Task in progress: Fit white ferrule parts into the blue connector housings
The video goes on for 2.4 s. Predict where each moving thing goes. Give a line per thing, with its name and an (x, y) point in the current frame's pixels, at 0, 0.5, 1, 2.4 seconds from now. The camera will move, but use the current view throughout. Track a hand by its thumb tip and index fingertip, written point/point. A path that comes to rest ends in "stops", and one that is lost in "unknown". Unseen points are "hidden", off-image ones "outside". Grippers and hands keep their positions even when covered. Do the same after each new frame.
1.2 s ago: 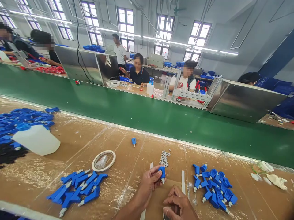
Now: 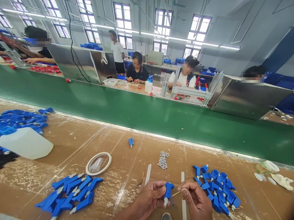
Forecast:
blue connector housing: (168, 191) (169, 193) (169, 194) (157, 170)
left hand: (169, 188)/(173, 191) (169, 189)/(175, 191) (169, 190)/(175, 191) (157, 168)/(155, 170)
right hand: (183, 189)/(179, 192) (177, 194)/(175, 198) (177, 197)/(174, 200) (168, 163)/(167, 166)

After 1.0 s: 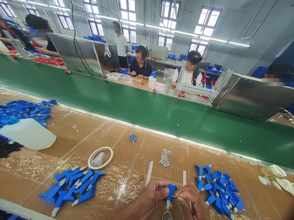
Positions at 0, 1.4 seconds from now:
blue connector housing: (171, 193) (159, 168)
left hand: (171, 190)/(177, 191) (159, 166)/(157, 168)
right hand: (180, 198)/(177, 201) (170, 161)/(169, 164)

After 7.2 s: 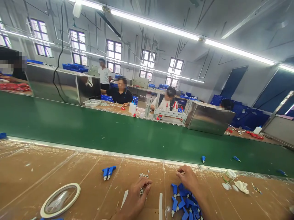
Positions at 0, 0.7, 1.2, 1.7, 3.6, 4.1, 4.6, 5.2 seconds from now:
blue connector housing: (203, 159) (183, 149) (113, 159) (75, 175) (135, 167) (134, 168) (114, 155) (79, 145)
left hand: (149, 185)/(152, 186) (145, 182)/(147, 179) (144, 183)/(148, 174) (140, 176)/(144, 172) (150, 194)/(156, 199) (150, 195)/(156, 200) (139, 177)/(141, 180) (134, 171)/(137, 173)
right hand: (178, 171)/(179, 172) (185, 153)/(185, 153) (145, 186)/(145, 185) outside unknown

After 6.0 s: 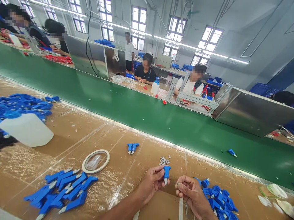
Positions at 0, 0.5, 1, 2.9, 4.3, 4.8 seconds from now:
blue connector housing: (166, 173) (170, 183) (170, 183) (173, 193) hidden (125, 146)
left hand: (167, 170)/(169, 172) (171, 179)/(173, 180) (170, 179)/(173, 179) (175, 192)/(176, 187) unknown
right hand: (178, 183)/(176, 188) (180, 189)/(177, 189) (180, 187)/(175, 187) (176, 196)/(177, 205) unknown

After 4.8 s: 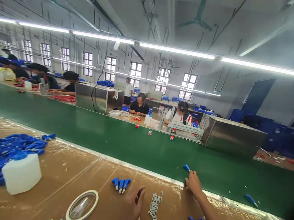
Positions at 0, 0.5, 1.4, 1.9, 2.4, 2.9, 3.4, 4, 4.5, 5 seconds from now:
blue connector housing: (187, 168) (170, 166) (144, 206) (147, 207) (146, 208) (154, 219) (155, 219) outside outside (152, 219)
left hand: (144, 189)/(146, 190) (145, 191)/(148, 186) (144, 207)/(151, 193) (148, 206)/(154, 199) (148, 208)/(154, 200) (155, 219)/outside outside outside outside outside/(159, 219)
right hand: (184, 175)/(185, 172) (169, 167)/(169, 170) outside outside unknown

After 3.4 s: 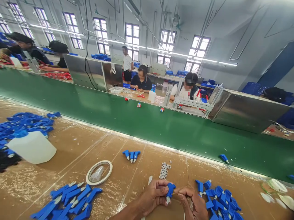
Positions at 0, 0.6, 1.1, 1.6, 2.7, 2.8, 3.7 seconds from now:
blue connector housing: (170, 191) (171, 193) (169, 192) (167, 191) (156, 166) stops
blue connector housing: (224, 158) (224, 158) (224, 158) (224, 158) (198, 148) (198, 148) hidden
thin wooden applicator stick: (176, 194) (177, 195) (184, 199) hidden hidden hidden hidden
left hand: (170, 188)/(174, 188) (170, 190)/(174, 189) (169, 190)/(173, 187) (167, 189)/(172, 185) (158, 166)/(158, 164) stops
right hand: (181, 196)/(177, 195) (179, 197)/(175, 196) (192, 197)/(187, 201) outside (195, 148)/(196, 145) (195, 150)/(195, 147) unknown

